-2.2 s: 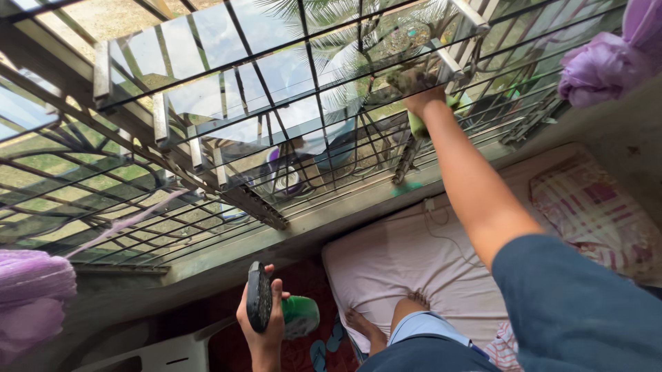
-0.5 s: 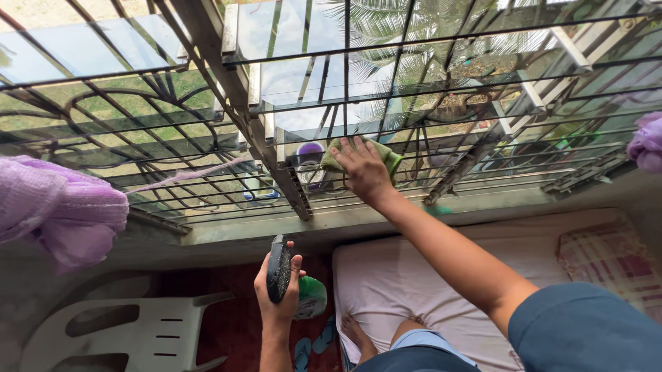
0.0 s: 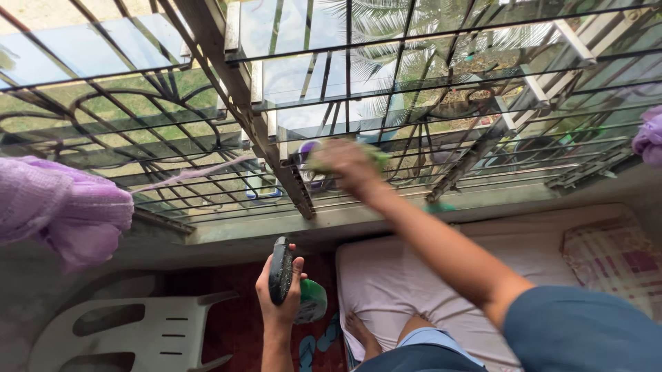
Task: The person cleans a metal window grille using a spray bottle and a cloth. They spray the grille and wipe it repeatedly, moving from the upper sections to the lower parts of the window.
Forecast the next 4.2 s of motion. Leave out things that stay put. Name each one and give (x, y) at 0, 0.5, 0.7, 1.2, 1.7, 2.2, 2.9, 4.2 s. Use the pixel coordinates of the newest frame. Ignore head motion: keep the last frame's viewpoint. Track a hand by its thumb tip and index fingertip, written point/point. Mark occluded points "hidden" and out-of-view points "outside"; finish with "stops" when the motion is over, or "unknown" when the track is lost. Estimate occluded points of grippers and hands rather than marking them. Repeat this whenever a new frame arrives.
green spray bottle with black trigger: (299, 290) (291, 291) (289, 293) (296, 292) (291, 295) (293, 296) (316, 286) (337, 290)
olive green cloth: (348, 157) (335, 155) (329, 146) (404, 140) (326, 143) (339, 132) (482, 122) (355, 162)
left hand: (300, 255)/(293, 246) (292, 259)/(285, 249) (290, 260)/(283, 250) (295, 259)/(289, 249) (292, 262)/(284, 253) (292, 261)/(283, 252) (320, 252)/(312, 242) (343, 259)/(334, 246)
right hand: (338, 161)/(315, 158) (314, 159)/(305, 150) (317, 154)/(312, 151) (372, 136)/(381, 133) (295, 147)/(293, 144) (314, 138)/(304, 130) (456, 123)/(455, 102) (334, 165)/(324, 157)

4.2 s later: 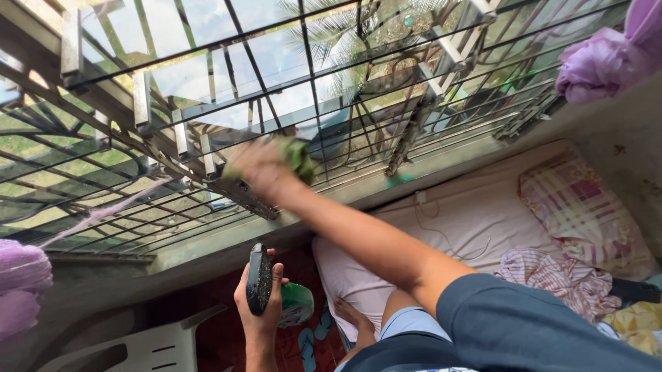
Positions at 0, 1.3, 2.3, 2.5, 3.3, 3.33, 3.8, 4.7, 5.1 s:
green spray bottle with black trigger: (281, 296) (285, 297) (269, 298) (268, 301) (252, 312) (252, 313) (240, 324) (234, 332) (229, 335)
olive green cloth: (279, 160) (358, 127) (288, 145) (375, 90) (349, 109) (351, 108) (238, 155) (238, 153) (255, 145)
left hand: (280, 264)/(271, 253) (284, 263)/(274, 251) (267, 264)/(258, 253) (264, 267)/(256, 256) (246, 280)/(238, 268) (245, 281)/(237, 270) (233, 291)/(226, 281) (225, 298)/(217, 288) (218, 303)/(211, 293)
right hand: (258, 169)/(246, 163) (356, 149)/(348, 123) (284, 152)/(280, 146) (355, 112)/(360, 101) (323, 114)/(330, 113) (326, 110)/(333, 103) (231, 162)/(219, 161) (217, 168)/(219, 162) (243, 155)/(247, 149)

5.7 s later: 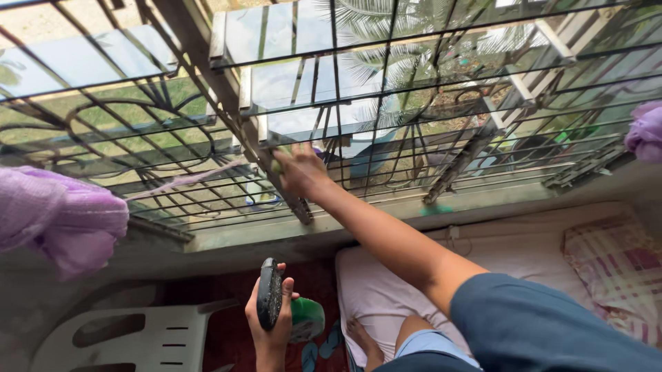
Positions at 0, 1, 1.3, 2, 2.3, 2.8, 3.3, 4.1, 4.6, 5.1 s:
green spray bottle with black trigger: (292, 311) (304, 309) (308, 306) (297, 309) (315, 306) (378, 291) (391, 291) (410, 286) (403, 292) (383, 280)
olive green cloth: (287, 159) (308, 152) (393, 146) (296, 145) (333, 153) (446, 140) (477, 136) (501, 138) (502, 140) (530, 135)
glass louvre window slats: (378, 95) (378, 95) (378, 95) (378, 95) (378, 95) (378, 95) (378, 95) (386, 82) (396, 80) (458, 40)
left hand: (290, 275)/(282, 263) (305, 275)/(297, 263) (310, 272)/(302, 260) (297, 273)/(288, 261) (317, 269)/(307, 257) (383, 254)/(372, 240) (398, 255)/(385, 241) (419, 250)/(406, 236) (408, 253)/(396, 241) (390, 244)/(375, 232)
right hand: (282, 168)/(282, 160) (298, 162)/(295, 154) (384, 156)/(372, 144) (289, 145)/(289, 142) (337, 163)/(321, 155) (428, 150)/(421, 142) (479, 156)/(468, 146) (513, 131)/(514, 111) (513, 129)/(509, 123) (549, 128)/(542, 128)

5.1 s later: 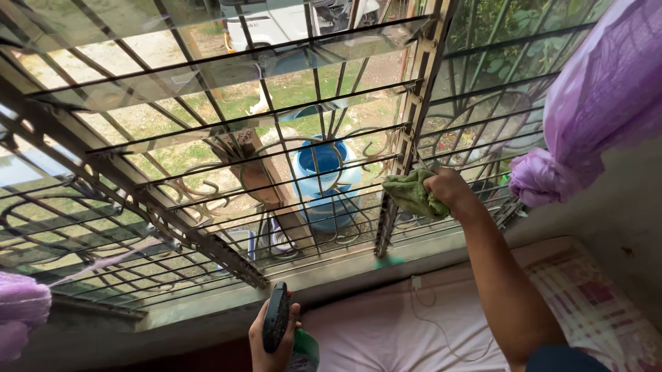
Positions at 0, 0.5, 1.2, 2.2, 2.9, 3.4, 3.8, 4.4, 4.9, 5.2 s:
green spray bottle with black trigger: (294, 341) (300, 328) (202, 271) (99, 134) (109, 107) outside outside outside outside outside
olive green cloth: (416, 193) (417, 139) outside outside outside outside outside outside outside outside
glass louvre window slats: (279, 153) (192, 64) stops
left hand: (298, 304)/(289, 293) (306, 296)/(298, 283) (217, 241)/(207, 216) outside outside outside outside outside outside outside
right hand: (428, 187)/(424, 187) (432, 140)/(424, 140) outside outside outside outside outside outside outside outside

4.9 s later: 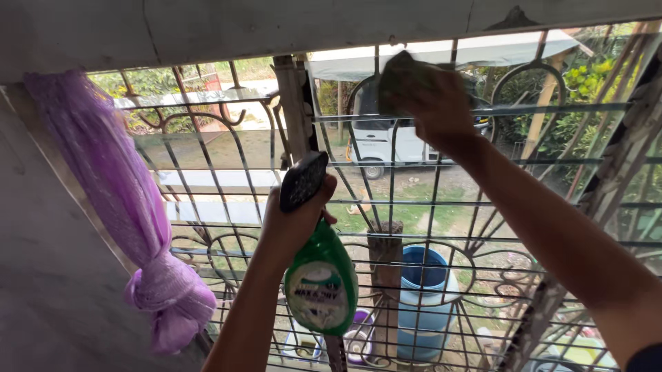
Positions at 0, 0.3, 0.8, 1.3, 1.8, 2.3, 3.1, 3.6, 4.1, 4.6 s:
green spray bottle with black trigger: (317, 258) (310, 267) (321, 256) (325, 260) (344, 253) (364, 255) (378, 270) (398, 278) (449, 273) (511, 275)
olive green cloth: (419, 87) (325, 96) (538, 78) (328, 99) (560, 83) (452, 93) (543, 92) (579, 146) (599, 159) (589, 157)
left hand: (335, 182)/(332, 186) (336, 191)/(331, 194) (344, 179)/(340, 184) (352, 174)/(348, 174) (371, 169)/(364, 174) (392, 176)/(385, 177) (405, 192)/(394, 194) (425, 200)/(414, 201) (488, 199)/(474, 198) (540, 199)/(525, 205)
right hand: (408, 104)/(380, 98) (323, 111)/(307, 113) (507, 94)/(489, 99) (315, 115)/(301, 113) (537, 106)/(515, 96) (449, 104)/(422, 104) (519, 114)/(520, 96) (533, 163)/(557, 140) (565, 187)/(566, 157) (571, 189)/(573, 158)

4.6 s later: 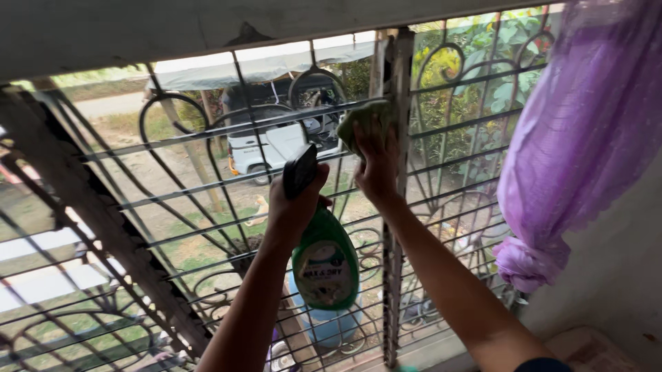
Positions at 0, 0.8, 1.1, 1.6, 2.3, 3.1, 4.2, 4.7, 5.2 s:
green spray bottle with black trigger: (322, 241) (146, 289) (136, 281) (120, 295) (114, 295) (135, 285) (139, 292) stops
olive green cloth: (368, 125) (337, 112) (240, 126) (215, 144) (137, 167) (166, 159) (318, 79) (201, 96) (348, 108)
left hand: (325, 169)/(323, 176) (153, 212)/(106, 189) (139, 224)/(131, 209) (126, 230)/(118, 217) (126, 229)/(118, 212) (134, 225)/(127, 210) (144, 227)/(134, 218) (155, 220)/(142, 214) (148, 222)/(131, 209)
right hand: (366, 154)/(357, 128) (329, 131)/(310, 125) (240, 148)/(218, 146) (207, 160)/(195, 154) (133, 190)/(110, 178) (163, 180)/(146, 165) (326, 106)/(314, 93) (225, 133)/(213, 108) (349, 125)/(339, 105)

